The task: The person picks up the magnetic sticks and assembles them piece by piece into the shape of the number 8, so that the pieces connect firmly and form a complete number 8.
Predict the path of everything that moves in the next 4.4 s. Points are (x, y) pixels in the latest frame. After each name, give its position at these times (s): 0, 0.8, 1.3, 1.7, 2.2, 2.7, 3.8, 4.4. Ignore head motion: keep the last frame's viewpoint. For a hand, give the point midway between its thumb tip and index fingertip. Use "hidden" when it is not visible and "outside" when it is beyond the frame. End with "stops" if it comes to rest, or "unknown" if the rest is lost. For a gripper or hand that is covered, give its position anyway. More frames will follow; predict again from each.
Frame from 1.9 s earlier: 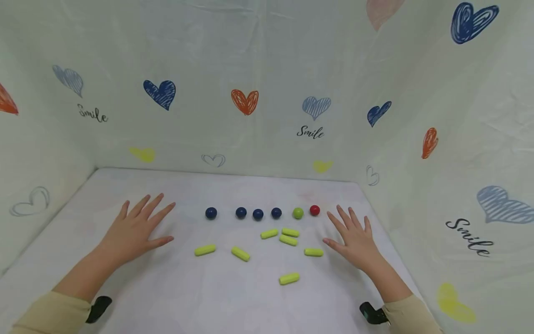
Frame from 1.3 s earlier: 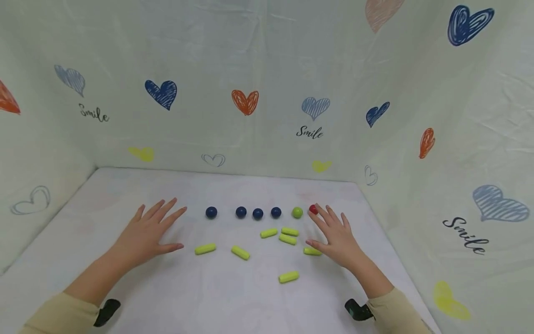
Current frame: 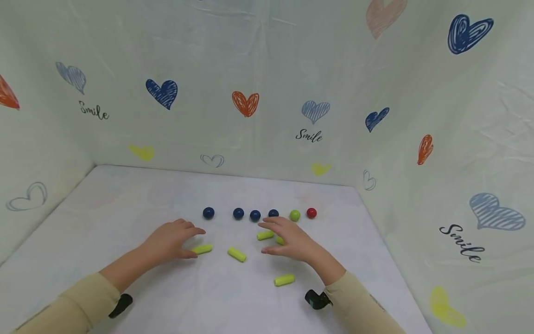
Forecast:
yellow-green magnetic stick: (203, 249) (203, 249) (203, 248) (204, 245) (212, 239) (224, 231) (234, 224) (234, 222)
left hand: (193, 250) (196, 253) (196, 255) (198, 251) (206, 244) (219, 237) (229, 229) (230, 226)
right hand: (258, 240) (247, 250) (244, 251) (245, 246) (248, 234) (251, 221) (249, 217) (250, 215)

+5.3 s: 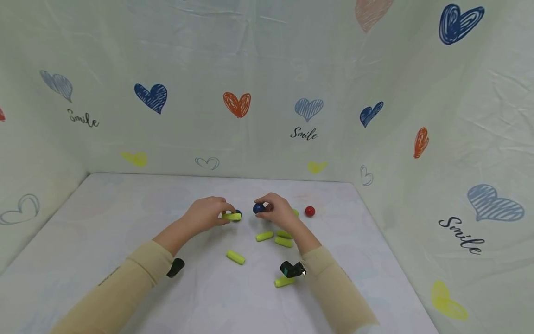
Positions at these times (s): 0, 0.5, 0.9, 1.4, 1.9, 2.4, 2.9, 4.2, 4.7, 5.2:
dark blue magnetic ball: (259, 209) (256, 215) (252, 220) stops
left hand: (227, 222) (225, 223) (225, 225) (228, 228) (225, 225) (215, 221) (205, 219) (203, 218) (207, 217) (211, 217)
right hand: (252, 210) (250, 218) (246, 223) stops

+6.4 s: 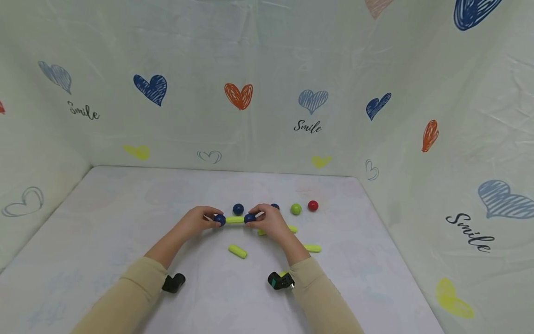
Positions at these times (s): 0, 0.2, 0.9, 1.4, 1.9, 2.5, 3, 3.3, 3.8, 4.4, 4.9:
yellow-green magnetic stick: (238, 250) (238, 250) (238, 250) (238, 250) (238, 250) (238, 250) (238, 250) (237, 252) (236, 251) (232, 245) (227, 243)
right hand: (244, 221) (244, 221) (244, 224) (244, 222) (241, 224) (232, 240) (230, 252) (230, 254) (229, 254) (226, 247) (220, 241)

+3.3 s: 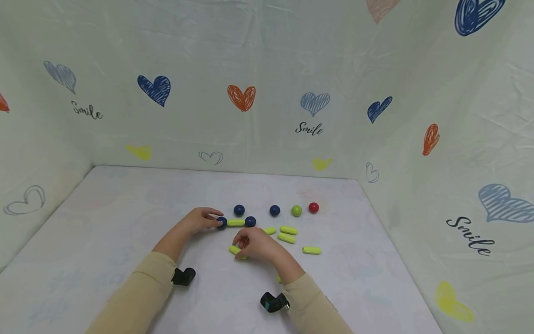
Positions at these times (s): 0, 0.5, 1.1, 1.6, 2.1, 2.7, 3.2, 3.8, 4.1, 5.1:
yellow-green magnetic stick: (238, 252) (237, 252) (233, 245) (228, 243) (223, 242) (222, 238) stops
right hand: (231, 255) (230, 254) (227, 247) (221, 242) (218, 241) (218, 237) (217, 236) (224, 229) (229, 224) (234, 212)

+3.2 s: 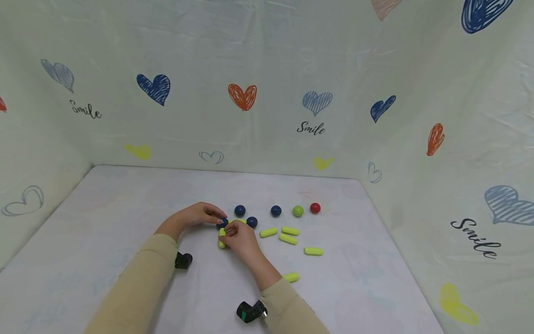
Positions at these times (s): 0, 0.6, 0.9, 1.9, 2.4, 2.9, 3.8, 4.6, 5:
dark blue magnetic ball: (240, 211) (240, 211) (240, 211) (240, 211) (240, 211) (239, 210) (241, 211) (242, 221) (240, 226)
right hand: (218, 237) (225, 230) (230, 225) (235, 212) (234, 212) (233, 212) (234, 212) (236, 222) (235, 229)

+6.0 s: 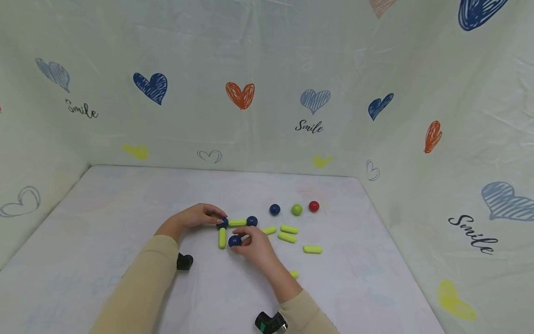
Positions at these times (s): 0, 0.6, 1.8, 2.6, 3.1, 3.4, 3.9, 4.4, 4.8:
dark blue magnetic ball: (235, 241) (232, 248) (223, 253) stops
right hand: (228, 243) (225, 252) (218, 257) (216, 256) (215, 256) (215, 256) (233, 246) (249, 246) (257, 253)

